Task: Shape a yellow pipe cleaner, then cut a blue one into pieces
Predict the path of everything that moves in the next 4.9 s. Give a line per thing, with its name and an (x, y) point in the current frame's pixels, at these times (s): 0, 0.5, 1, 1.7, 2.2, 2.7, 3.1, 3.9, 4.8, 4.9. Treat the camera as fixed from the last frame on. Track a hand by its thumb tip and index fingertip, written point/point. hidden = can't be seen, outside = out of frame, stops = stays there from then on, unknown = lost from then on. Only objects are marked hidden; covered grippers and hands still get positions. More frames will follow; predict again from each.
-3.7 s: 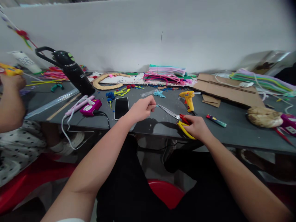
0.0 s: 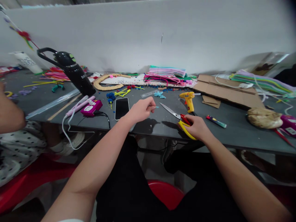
scissors with yellow and red handles: (179, 117) (178, 118) (177, 118) (173, 117) (175, 117) stops
short light blue pipe cleaner piece: (156, 107) (134, 108) (132, 111) hidden hidden hidden hidden (132, 110) stops
short light blue pipe cleaner piece: hidden hidden hidden hidden (163, 96) (159, 95) (155, 106) (155, 109) stops
left hand: (152, 108)/(154, 109) (133, 108)/(133, 109) (131, 112)/(129, 111) (149, 98)/(148, 99) (162, 98)/(162, 97) (157, 97)/(158, 97) (155, 107)/(154, 107) (155, 109)/(154, 111) stops
right hand: (180, 124)/(186, 126) (181, 126)/(187, 126) (179, 126)/(186, 127) (175, 122)/(181, 121) (175, 122)/(183, 121) (175, 125)/(184, 125) stops

